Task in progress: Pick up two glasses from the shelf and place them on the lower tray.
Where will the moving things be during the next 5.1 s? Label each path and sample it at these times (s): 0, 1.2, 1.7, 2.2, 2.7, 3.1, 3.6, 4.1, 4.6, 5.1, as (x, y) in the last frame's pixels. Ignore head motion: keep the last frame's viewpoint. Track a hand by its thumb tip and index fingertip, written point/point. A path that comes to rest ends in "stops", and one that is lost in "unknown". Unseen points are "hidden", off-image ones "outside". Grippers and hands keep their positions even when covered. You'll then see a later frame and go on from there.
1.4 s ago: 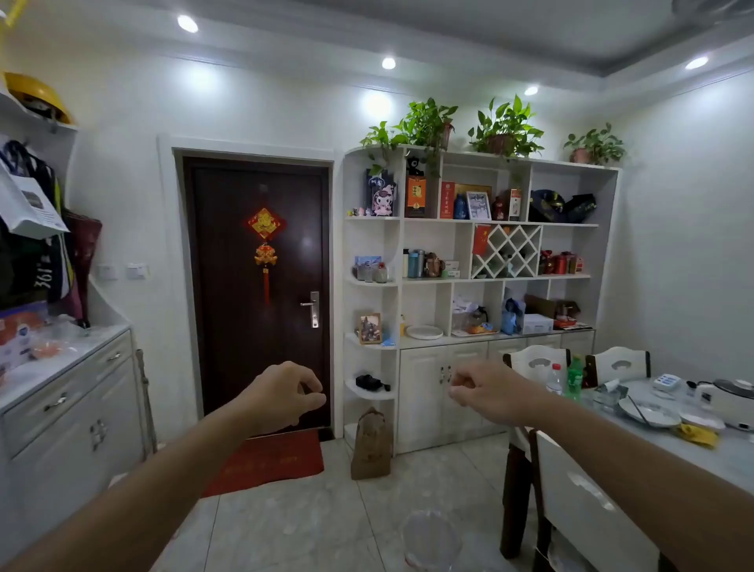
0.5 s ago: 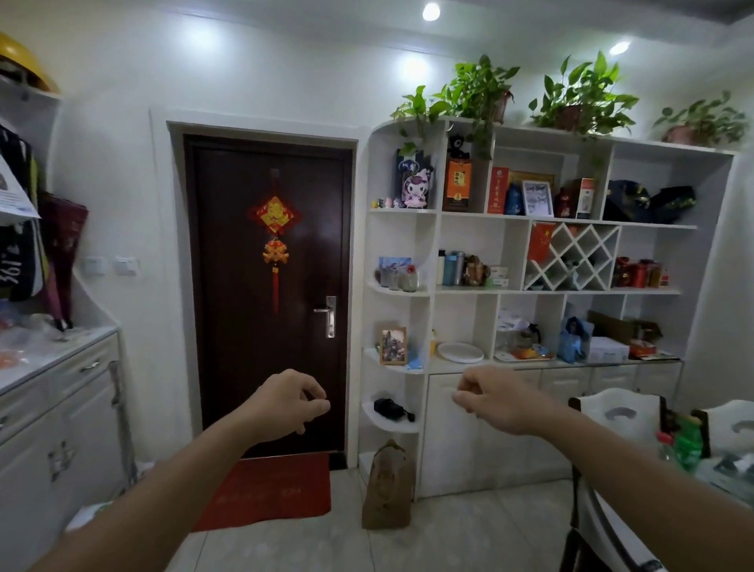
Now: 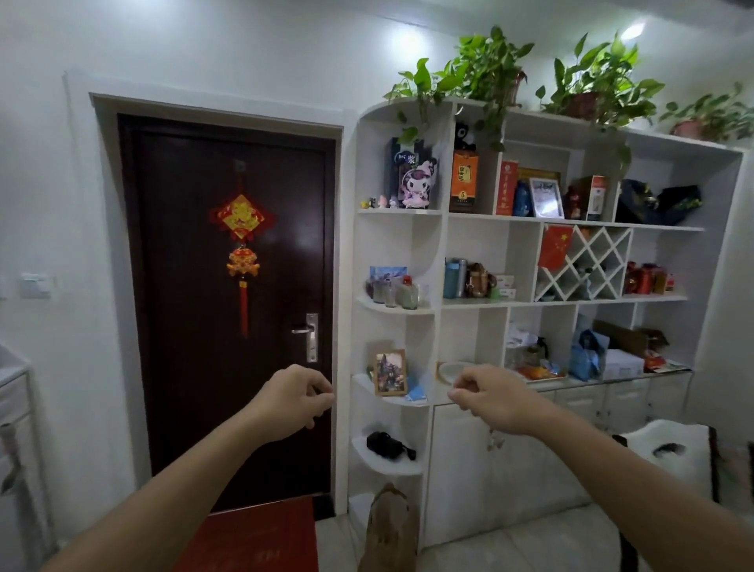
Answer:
clear ribbed glass: (391, 295) (391, 295) (391, 295) (390, 293) (390, 291) (401, 293) (441, 306) (472, 315) (468, 327) (459, 347)
green glass mug: (409, 296) (409, 296) (409, 296) (408, 295) (411, 292) (423, 297) (462, 306) (494, 315) (489, 321) (480, 339)
left hand: (334, 395)/(336, 396) (375, 303)/(373, 305) (387, 293)/(377, 284) (400, 292)/(385, 284) (398, 291)/(387, 283) (408, 292)/(399, 284) (446, 308)/(438, 298) (481, 316)/(467, 306) (477, 327)/(464, 319) (468, 348)/(456, 342)
right hand: (447, 392)/(455, 401) (412, 303)/(413, 303) (401, 295)/(419, 287) (398, 292)/(416, 291) (403, 290)/(417, 288) (416, 295)/(429, 292) (455, 304)/(466, 301) (490, 313)/(497, 311) (487, 321)/(492, 318) (475, 338)/(481, 335)

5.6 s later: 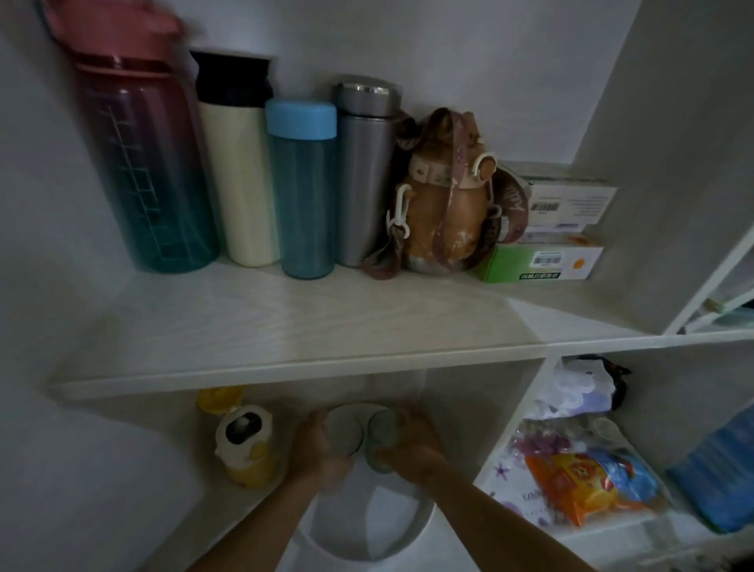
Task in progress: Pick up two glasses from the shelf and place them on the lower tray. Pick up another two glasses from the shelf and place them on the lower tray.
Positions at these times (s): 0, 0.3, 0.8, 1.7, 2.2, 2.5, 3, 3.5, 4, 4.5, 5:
left hand: (356, 460)/(333, 416) (356, 456)/(339, 417) (350, 458)/(322, 400) outside/(315, 504) unknown
right hand: (366, 452)/(387, 414) (371, 447)/(388, 412) (375, 457)/(387, 418) outside/(354, 507) unknown

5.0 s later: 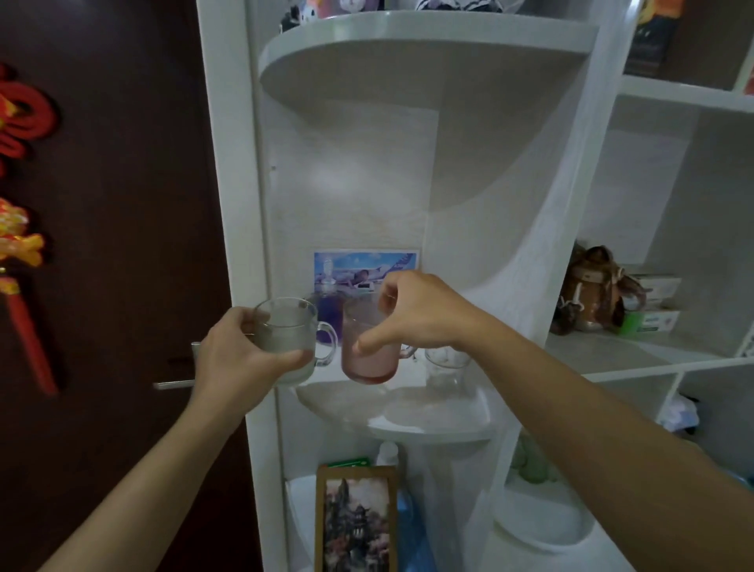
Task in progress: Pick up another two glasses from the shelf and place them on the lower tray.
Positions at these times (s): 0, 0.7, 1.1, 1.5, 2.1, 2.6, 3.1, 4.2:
gray glass mug: (286, 341) (442, 435) (670, 525) (665, 513) (564, 480) (538, 485) (524, 495) (533, 482)
pink glass mug: (370, 340) (595, 483) outside (751, 512) (631, 475) (580, 485) (554, 489) (556, 484)
left hand: (312, 354)/(271, 313) (484, 483)/(432, 404) outside/(641, 479) (731, 569)/(649, 478) (601, 506)/(556, 470) (566, 497)/(525, 475) (549, 504)/(513, 483) (556, 488)/(508, 458)
right hand: (352, 347)/(379, 313) (622, 530)/(603, 441) outside outside (642, 482)/(645, 453) (584, 485)/(583, 461) (556, 491)/(556, 462) (563, 489)/(557, 449)

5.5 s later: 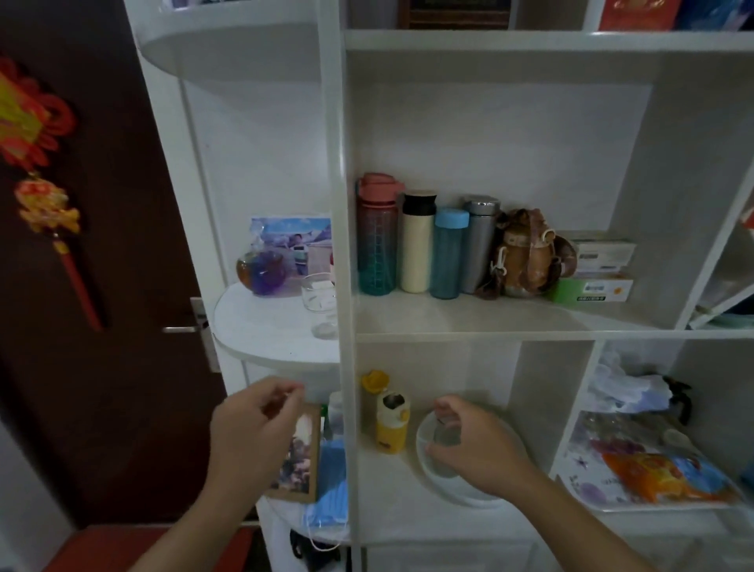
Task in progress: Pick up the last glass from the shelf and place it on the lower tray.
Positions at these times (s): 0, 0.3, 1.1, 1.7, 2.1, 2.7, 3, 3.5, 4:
clear plain glass: (320, 304) (320, 304) (319, 303) (377, 346) (468, 412) (470, 452) (484, 459) stops
left hand: (300, 394)/(310, 392) (315, 321)/(281, 287) (336, 309)/(312, 287) (400, 395)/(375, 324) (489, 445)/(463, 397) (484, 479)/(468, 449) (499, 477)/(491, 461) (507, 473)/(485, 454) (504, 477)/(475, 455)
right hand: (421, 442)/(431, 399) (409, 425)/(420, 381) (433, 389)/(448, 353) (491, 369)/(505, 333) (550, 368)/(546, 322) (556, 366)/(548, 325) stops

